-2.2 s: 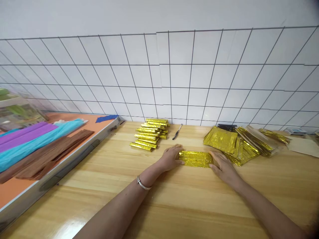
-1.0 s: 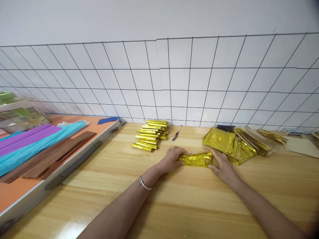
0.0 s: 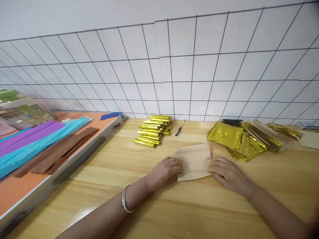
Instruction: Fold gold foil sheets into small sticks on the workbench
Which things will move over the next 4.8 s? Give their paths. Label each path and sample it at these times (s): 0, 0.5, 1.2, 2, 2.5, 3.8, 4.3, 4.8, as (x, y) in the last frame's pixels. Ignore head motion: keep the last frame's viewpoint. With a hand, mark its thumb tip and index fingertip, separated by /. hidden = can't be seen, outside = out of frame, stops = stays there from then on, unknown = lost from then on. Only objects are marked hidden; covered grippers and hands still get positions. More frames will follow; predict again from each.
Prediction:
gold foil sheet with tan paper backing: (194, 163) (195, 163) (195, 163) (195, 163) (195, 163) (198, 167) (200, 180) (203, 181)
left hand: (179, 174)/(183, 175) (181, 169)/(180, 175) (182, 167)/(177, 171) (189, 184)/(196, 175) (195, 195)/(198, 177) (184, 184)/(185, 169) (193, 170)/(202, 161) (195, 185)/(198, 174)
right hand: (214, 172)/(209, 173) (210, 169)/(213, 177) (209, 171)/(213, 173) (210, 170)/(212, 172) (210, 170)/(212, 171) (212, 211)/(206, 189) (215, 168)/(206, 161) (207, 165)/(198, 158)

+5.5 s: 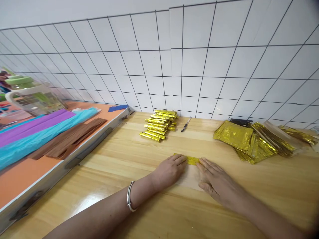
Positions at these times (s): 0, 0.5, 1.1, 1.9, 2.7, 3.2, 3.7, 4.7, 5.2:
left hand: (185, 171)/(189, 164) (173, 192)/(185, 164) (172, 179)/(181, 166) (176, 167)/(175, 170) (178, 173)/(185, 169) (186, 216)/(189, 184) (181, 181)/(191, 172) unknown
right hand: (203, 184)/(199, 165) (210, 193)/(202, 168) (207, 186)/(200, 181) (203, 174)/(205, 174) (197, 188)/(189, 173) (199, 172)/(195, 160) (192, 172)/(185, 158) (192, 182)/(192, 164) (191, 183)/(192, 164)

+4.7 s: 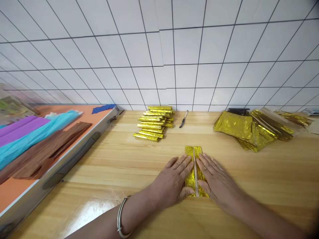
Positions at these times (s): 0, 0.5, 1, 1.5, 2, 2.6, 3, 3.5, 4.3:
right hand: (199, 180)/(197, 160) (198, 182)/(196, 161) (198, 179)/(196, 161) (205, 178)/(197, 163) (200, 178)/(194, 162) (207, 175)/(195, 163) (206, 176)/(194, 167) stops

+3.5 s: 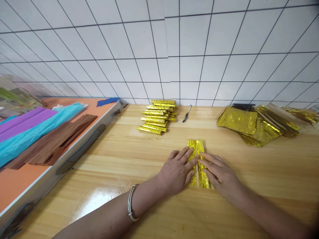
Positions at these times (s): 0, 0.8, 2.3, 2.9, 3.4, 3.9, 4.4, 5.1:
left hand: (196, 172)/(199, 157) (195, 172)/(200, 158) (196, 173)/(202, 159) (196, 173)/(202, 159) (196, 173)/(202, 159) (196, 173)/(202, 159) (196, 173)/(197, 164) (196, 173)/(198, 162)
right hand: (207, 168)/(197, 160) (207, 169)/(198, 161) (210, 173)/(201, 163) (206, 161)/(201, 148) (218, 209)/(206, 189) (207, 155)/(202, 144) (195, 160)/(190, 147) (195, 158)/(190, 146)

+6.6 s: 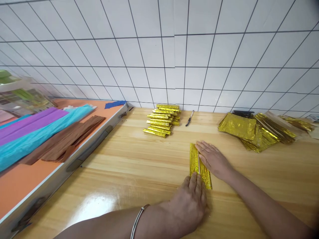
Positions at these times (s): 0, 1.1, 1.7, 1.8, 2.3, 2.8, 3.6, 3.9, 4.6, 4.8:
left hand: (210, 208)/(206, 185) (188, 173)/(189, 174) (189, 172)/(191, 171) (190, 174)/(194, 170) (202, 195)/(196, 167) unknown
right hand: (200, 155)/(195, 145) (213, 162)/(213, 161) (211, 160)/(210, 164) (211, 161)/(210, 164) (211, 161)/(210, 163) (202, 164)/(194, 162) (207, 169)/(202, 153) (212, 168)/(208, 151) unknown

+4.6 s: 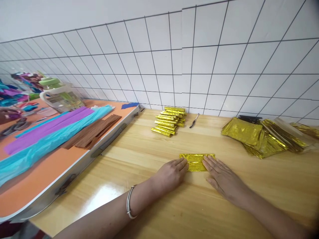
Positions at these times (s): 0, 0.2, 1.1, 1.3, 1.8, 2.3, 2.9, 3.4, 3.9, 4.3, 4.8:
left hand: (184, 174)/(190, 167) (187, 177)/(191, 172) (190, 184)/(199, 171) (191, 184)/(199, 168) (187, 176)/(194, 171) (184, 175)/(189, 169) (186, 176)/(189, 175) (186, 177)/(194, 175) (186, 177)/(194, 176) (186, 178)/(195, 178) (188, 184)/(197, 177)

